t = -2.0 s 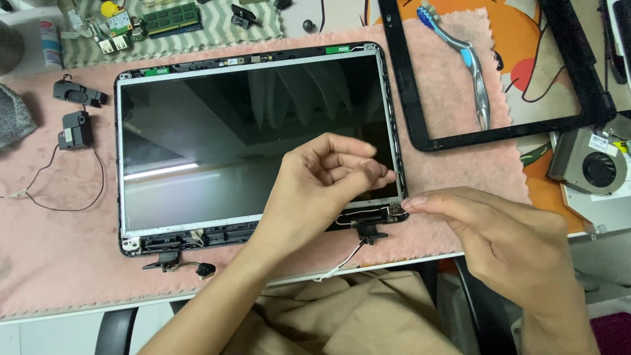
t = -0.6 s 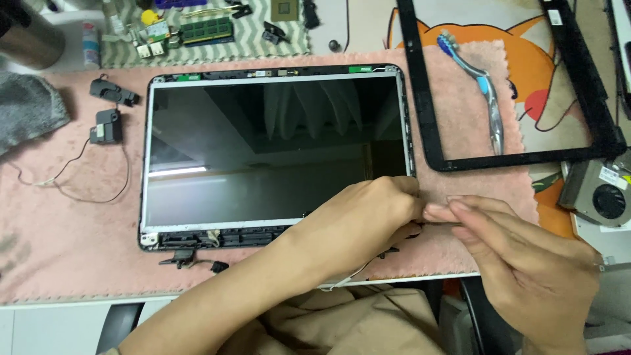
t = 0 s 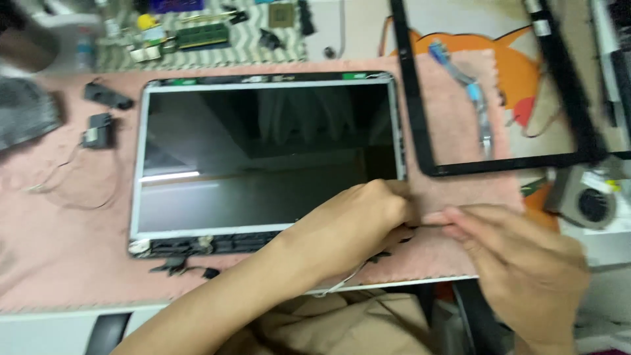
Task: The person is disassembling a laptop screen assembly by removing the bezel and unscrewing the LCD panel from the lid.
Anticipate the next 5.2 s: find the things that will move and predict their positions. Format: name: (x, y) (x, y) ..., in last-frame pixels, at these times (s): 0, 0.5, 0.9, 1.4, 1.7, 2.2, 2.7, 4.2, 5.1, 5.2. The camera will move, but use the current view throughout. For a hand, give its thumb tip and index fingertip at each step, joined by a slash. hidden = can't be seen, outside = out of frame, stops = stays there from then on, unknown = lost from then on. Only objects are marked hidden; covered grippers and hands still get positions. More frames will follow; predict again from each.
small silver screwdriver: (430, 226) (434, 223) (496, 205) (336, 231) (145, 236) (75, 243) (61, 249) hidden hidden hidden
left hand: (399, 227)/(399, 237) (408, 227)/(412, 239) (403, 223)/(411, 238) (135, 139)/(144, 129) (35, 147)/(66, 147) outside/(2, 198) (34, 178)/(43, 129) (136, 268)/(91, 283) (131, 263)/(98, 280) (131, 264)/(108, 274)
right hand: (446, 221)/(445, 208) (438, 224)/(435, 210) (509, 199)/(533, 165) (340, 230)/(357, 208) (125, 259)/(134, 240) (64, 262)/(71, 246) (55, 264)/(49, 255) (130, 257)/(154, 251) (125, 246)/(132, 259) (126, 246)/(130, 265)

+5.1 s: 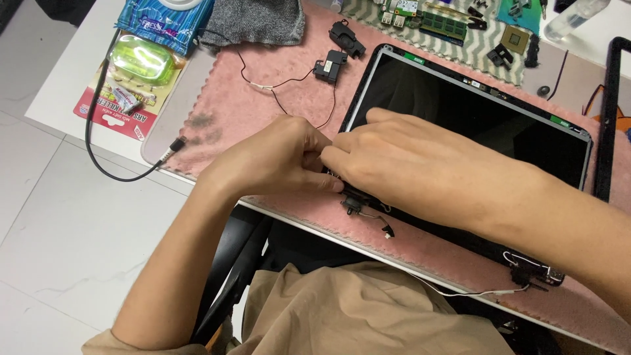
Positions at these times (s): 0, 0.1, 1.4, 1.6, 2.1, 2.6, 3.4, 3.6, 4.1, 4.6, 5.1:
small silver screwdriver: hidden hidden (392, 175) (402, 174) (361, 171) hidden hidden hidden hidden hidden hidden
tiny black screws: hidden hidden hidden hidden hidden hidden (301, 117) hidden hidden hidden (278, 125)
left hand: (332, 183)/(310, 183) (331, 184)/(318, 183) (324, 171)/(327, 181) (320, 169)/(322, 182) (302, 58)/(302, 96) (297, 77)/(301, 51) (301, 108)/(314, 61) (295, 114)/(314, 57) (296, 121)/(311, 55) (285, 118)/(306, 50) (264, 71)/(305, 48)
right hand: (358, 168)/(366, 182) (363, 168)/(366, 185) (399, 175)/(434, 178) (408, 173)/(441, 176) (373, 170)/(396, 168) (363, 160)/(371, 168) (361, 172)/(361, 182) (357, 177)/(352, 181) (319, 183)/(358, 165) (342, 169)/(350, 168) (335, 169)/(348, 172)

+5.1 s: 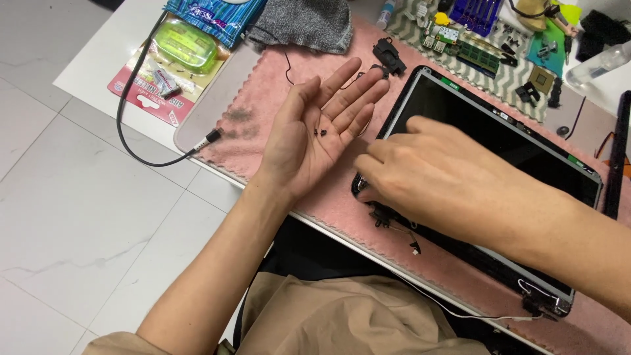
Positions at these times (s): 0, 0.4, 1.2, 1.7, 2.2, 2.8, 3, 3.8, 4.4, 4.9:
small silver screwdriver: hidden hidden (399, 174) (453, 66) (447, 64) (437, 66) (437, 65) (438, 61) (447, 51) (440, 67)
tiny black screws: (321, 132) (318, 135) hidden hidden hidden (330, 143) (327, 142) hidden hidden hidden
left hand: (319, 78)/(360, 62) (311, 73)/(365, 75) (358, 186)/(368, 185) (359, 169)/(335, 182) (336, 84)/(319, 126) (344, 121)/(353, 127) (348, 103)/(367, 95) (314, 92)/(315, 108) (326, 88)/(329, 106) (331, 91)/(333, 109)
right hand: (373, 183)/(387, 187) (380, 188)/(396, 195) (413, 173)/(420, 173) (478, 49)/(490, 69) (461, 50)/(487, 62) (437, 57)/(478, 62) (475, 54)/(458, 67) (428, 50)/(487, 50) (440, 64)/(462, 55) (451, 68)/(468, 69)

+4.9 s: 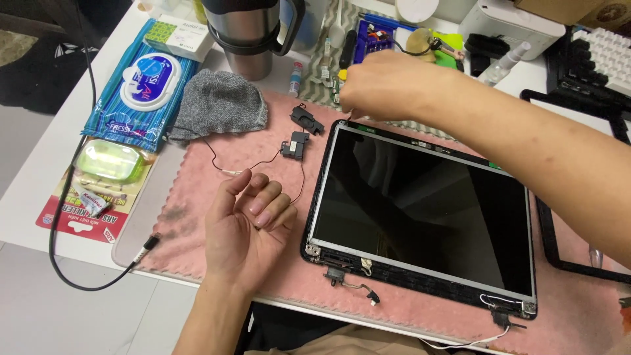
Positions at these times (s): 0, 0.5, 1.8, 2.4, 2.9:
small silver screwdriver: (350, 115) hidden (453, 196) hidden hidden
left hand: (246, 173)/(252, 190) (253, 176)/(284, 161) (439, 127)/(471, 132) (458, 99)/(483, 116) (505, 109)/(493, 99)
right hand: (359, 115)/(374, 112) (345, 118)/(356, 119) (447, 184)/(455, 192) (497, 132)/(493, 132) (500, 133)/(494, 131)

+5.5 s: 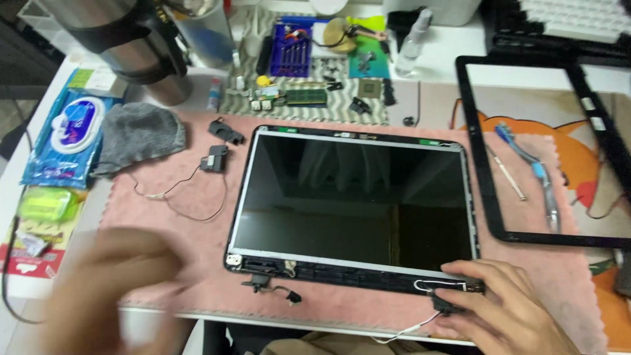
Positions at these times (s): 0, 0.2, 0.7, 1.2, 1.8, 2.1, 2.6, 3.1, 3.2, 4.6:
LCD panel with hinges: (353, 202) (353, 202) (353, 207) (359, 204) (361, 203) (360, 206) (366, 202) (368, 200) (369, 199) (368, 210)
left hand: (222, 279)/(223, 271) (244, 299)/(245, 282) (243, 292)/(238, 283) (233, 285)/(225, 284) (228, 275)/(223, 266) (231, 247)/(234, 233) (256, 268)/(235, 229) (269, 307)/(238, 226) (269, 313)/(240, 227) (232, 287)/(236, 289)
right hand: (449, 323)/(443, 293) (449, 323)/(449, 306) (449, 330)/(455, 306) (473, 317)/(469, 305) (473, 311)/(465, 301) (449, 321)/(453, 303) (474, 314)/(483, 280) (492, 279)/(487, 241) (489, 278)/(485, 239) (477, 280)/(467, 269)

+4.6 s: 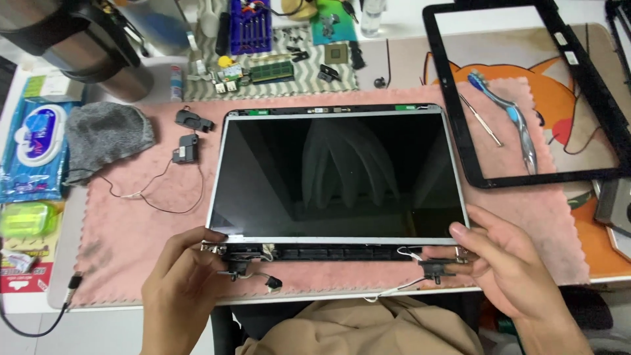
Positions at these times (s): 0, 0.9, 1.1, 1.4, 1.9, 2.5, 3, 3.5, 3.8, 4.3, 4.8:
LCD panel with hinges: (337, 176) (335, 176) (335, 175) (332, 176) (339, 176) (337, 182) (338, 181) (327, 190) (322, 189) (319, 174) (334, 159)
left hand: (216, 271)/(218, 271) (215, 259)/(214, 264) (217, 252)/(205, 243) (201, 262)/(187, 214) (197, 230)/(199, 209) (205, 226)/(214, 242) (210, 212)/(209, 245) (206, 223)/(224, 233) (201, 221)/(222, 233) (183, 204)/(208, 225) (196, 183)/(214, 192)
right hand: (454, 229)/(444, 220) (473, 258)/(455, 197) (475, 246)/(454, 196) (473, 241)/(451, 211) (464, 231)/(453, 224) (464, 220)/(461, 230) (465, 222)/(452, 220) (458, 226)/(457, 224) (455, 226)/(447, 228) (469, 225)/(446, 203) (469, 226)/(444, 183)

